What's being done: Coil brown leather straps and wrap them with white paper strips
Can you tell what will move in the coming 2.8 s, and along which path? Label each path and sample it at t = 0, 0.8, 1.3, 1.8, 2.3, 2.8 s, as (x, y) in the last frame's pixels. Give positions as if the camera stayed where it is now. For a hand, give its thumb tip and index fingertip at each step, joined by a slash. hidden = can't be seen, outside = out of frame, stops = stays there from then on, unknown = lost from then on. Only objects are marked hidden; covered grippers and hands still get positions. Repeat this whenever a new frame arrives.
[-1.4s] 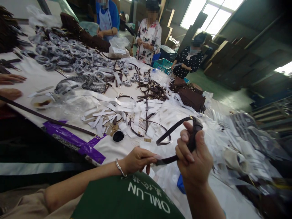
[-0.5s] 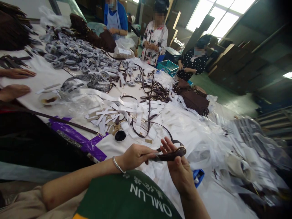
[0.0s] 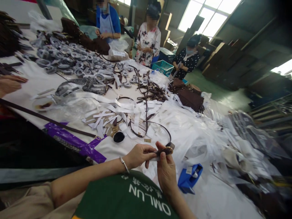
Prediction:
brown leather strap with metal clasp: (164, 151) (161, 159) (167, 161) (169, 166) (173, 176) (129, 218)
left hand: (158, 156)/(158, 155) (156, 160)/(156, 161) (157, 161)/(157, 163) (162, 168)/(155, 164) (148, 197)/(141, 193) unknown
right hand: (164, 152)/(161, 145) (162, 158)/(159, 152) (160, 162)/(158, 155) (160, 174)/(156, 164) (202, 165)/(195, 157) (149, 181)/(147, 175)

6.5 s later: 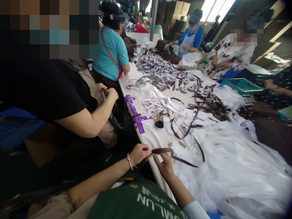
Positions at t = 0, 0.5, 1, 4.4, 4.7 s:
brown leather strap with metal clasp: (162, 151) (170, 147) (183, 156) hidden (202, 82)
left hand: (149, 152)/(150, 155) (160, 150)/(161, 143) (168, 157)/(171, 146) unknown
right hand: (154, 155)/(154, 153) (165, 142)/(164, 143) (177, 151)/(172, 151) unknown

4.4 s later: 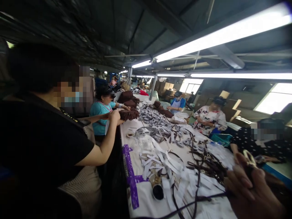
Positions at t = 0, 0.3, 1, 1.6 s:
brown leather strap with metal clasp: hidden (199, 192) outside outside

